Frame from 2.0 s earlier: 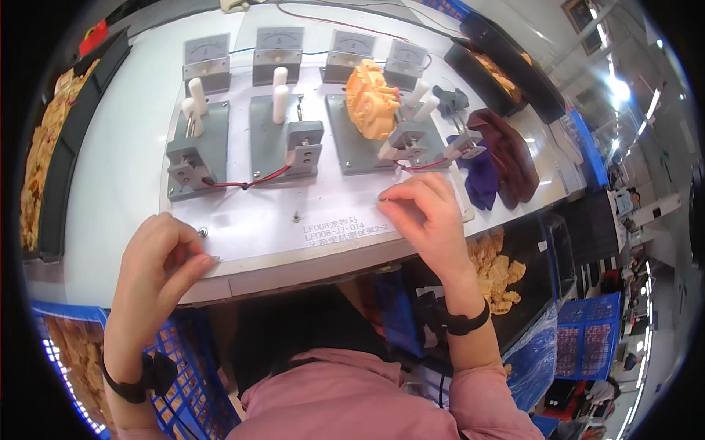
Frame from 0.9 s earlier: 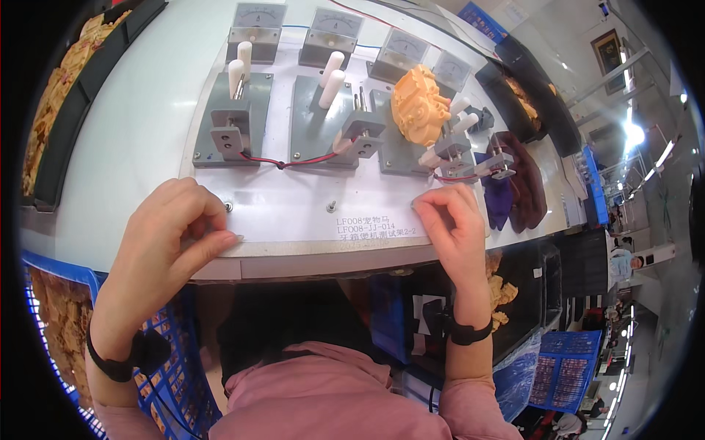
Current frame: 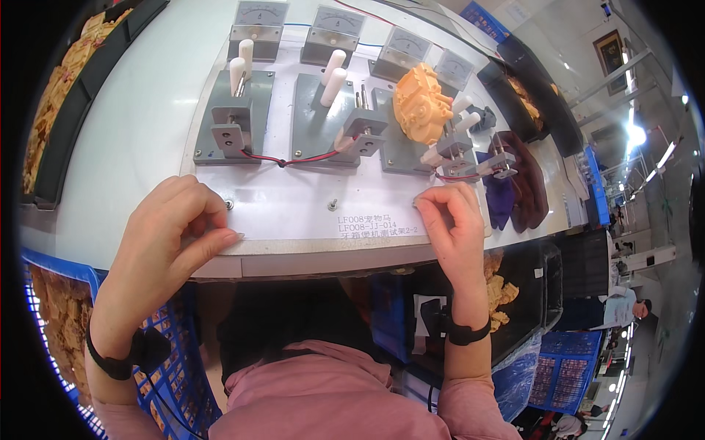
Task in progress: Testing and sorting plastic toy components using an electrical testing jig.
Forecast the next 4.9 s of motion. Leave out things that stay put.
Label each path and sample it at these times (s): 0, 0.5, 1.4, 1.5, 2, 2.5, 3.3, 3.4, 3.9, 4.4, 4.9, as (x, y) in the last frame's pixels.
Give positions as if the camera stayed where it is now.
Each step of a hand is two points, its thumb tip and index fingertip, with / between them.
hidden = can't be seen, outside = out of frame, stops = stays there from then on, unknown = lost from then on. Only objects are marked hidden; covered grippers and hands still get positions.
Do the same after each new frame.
orange plastic toy gearbox: (422, 104) (422, 104) (422, 104) (422, 104) (422, 104) (422, 104) (422, 104) (422, 104) (422, 104) (415, 102) (393, 67)

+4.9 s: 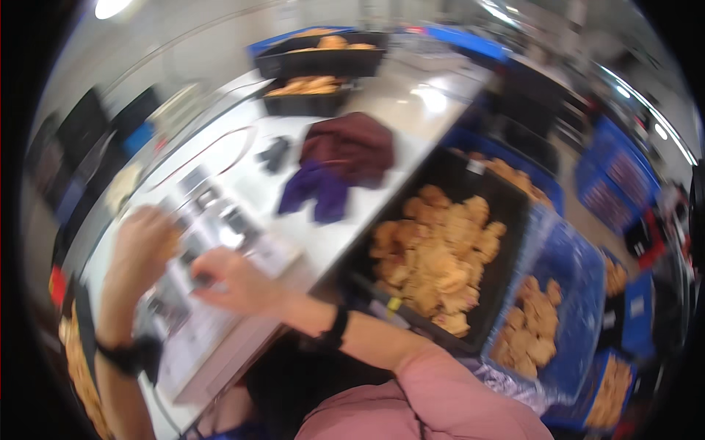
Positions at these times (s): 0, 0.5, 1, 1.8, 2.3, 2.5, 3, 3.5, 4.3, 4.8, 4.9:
orange plastic toy gearbox: (169, 239) (337, 288) hidden hidden hidden hidden hidden hidden hidden hidden hidden
orange plastic toy gearbox: hidden hidden hidden hidden hidden hidden hidden hidden (154, 369) (134, 375) (131, 376)
left hand: (179, 239)/(179, 228) (280, 326)/(271, 268) (157, 378)/(143, 348) (137, 393)/(132, 377) (140, 392)/(138, 377) (143, 389)/(141, 374) (149, 396)/(148, 382) unknown
right hand: (212, 286)/(208, 264) (339, 308)/(343, 276) (514, 161)/(522, 158) (302, 278)/(302, 276) (293, 291)/(292, 289) (293, 292)/(289, 289) (247, 304)/(242, 301) (202, 358)/(189, 346) (167, 394)/(155, 360) (170, 343)/(162, 317) (169, 343)/(160, 317)

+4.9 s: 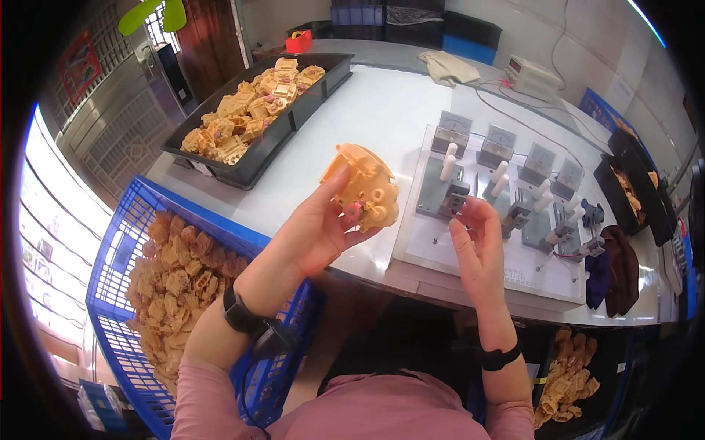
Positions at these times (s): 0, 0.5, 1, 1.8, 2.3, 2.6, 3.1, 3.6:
orange plastic toy gearbox: (361, 188) (357, 185) (369, 188) (368, 166) (370, 169) (372, 165) (448, 138) (449, 154)
left hand: (343, 165)/(361, 172) (339, 156)/(364, 172) (353, 147)/(384, 177) (341, 150)/(383, 168) (342, 147)/(388, 170) (346, 143)/(385, 167) (447, 129)/(426, 115) (442, 136)/(446, 133)

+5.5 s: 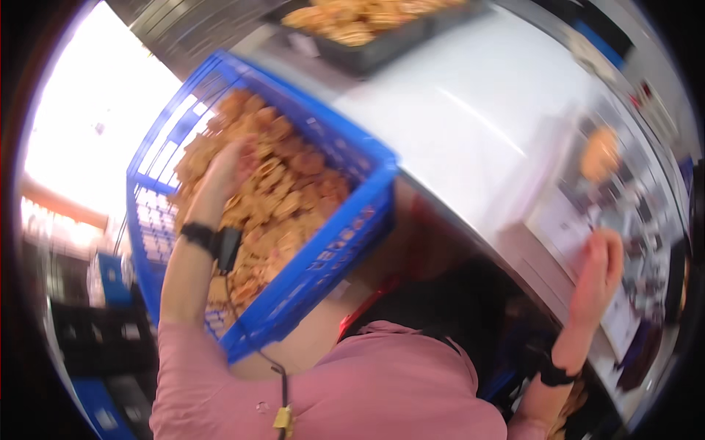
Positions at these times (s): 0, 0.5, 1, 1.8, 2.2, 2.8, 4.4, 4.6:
orange plastic toy gearbox: hidden hidden hidden (476, 176) (600, 293) (644, 253) (639, 196) (638, 193)
left hand: (243, 137)/(250, 135) (257, 222)/(255, 204) (244, 221)/(242, 212) (431, 139)/(434, 134) (585, 231)/(571, 256) (631, 213)/(621, 200) (613, 192)/(643, 182) (610, 191)/(641, 181)
right hand: (594, 239)/(590, 243) (608, 225)/(603, 236) (604, 225)/(600, 234) (566, 258)/(578, 217) (604, 294)/(602, 260) (633, 294)/(651, 271) (599, 259)/(619, 242) (598, 258)/(617, 242)

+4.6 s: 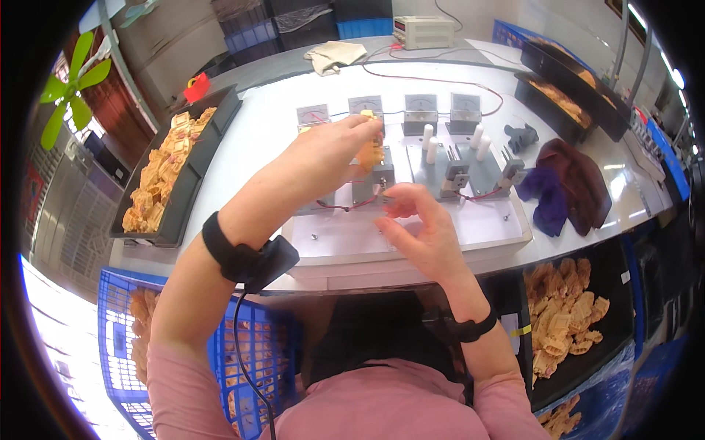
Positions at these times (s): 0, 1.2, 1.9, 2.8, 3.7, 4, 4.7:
orange plastic toy gearbox: hidden hidden hidden (328, 243) (386, 246) (380, 251) (362, 316)
left hand: (355, 167)/(378, 126) (256, 212)/(266, 206) (244, 240)/(254, 235) (307, 265)/(312, 218) (368, 263)/(365, 211) (360, 270)/(353, 204) (356, 292)/(389, 279)
right hand: (377, 226)/(386, 195) (376, 208)/(385, 206) (367, 211)/(377, 210) (372, 293)/(379, 231) (420, 277)/(433, 231) (417, 280)/(427, 239) (401, 318)/(391, 271)

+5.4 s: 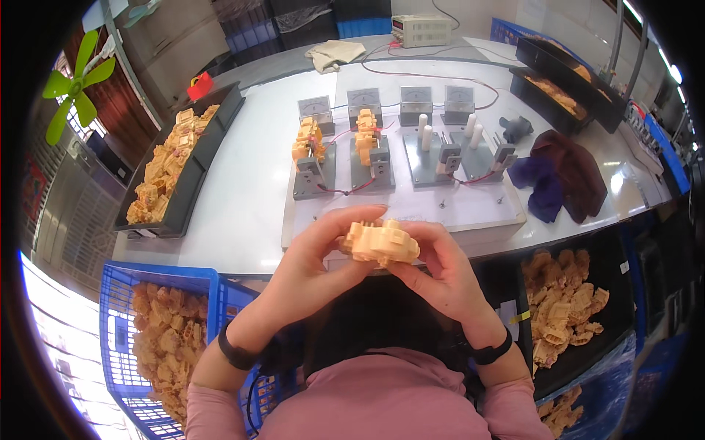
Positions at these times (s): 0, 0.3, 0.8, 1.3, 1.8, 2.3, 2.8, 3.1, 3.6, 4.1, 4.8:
orange plastic toy gearbox: (379, 243) (398, 246) (432, 216) (387, 214) (403, 82) (421, 109) (431, 131) (427, 129) (429, 134) stops
left hand: (370, 266)/(374, 201) (388, 269)/(395, 189) (373, 259)/(372, 191) (380, 230)/(372, 185) (422, 98)/(401, 64) (420, 130)/(429, 87) (425, 145)/(447, 102) (416, 164)/(433, 116) (277, 205)/(283, 196) (301, 228)/(302, 217) (310, 237)/(309, 225)
right hand: (396, 267)/(396, 227) (404, 268)/(398, 233) (434, 240)/(431, 200) (408, 236)/(409, 215) (443, 182)/(451, 157) (442, 190)/(452, 172) (441, 193)/(451, 171) (443, 186)/(450, 167) (470, 173)/(461, 190) (453, 211)/(451, 202) (455, 210)/(454, 202)

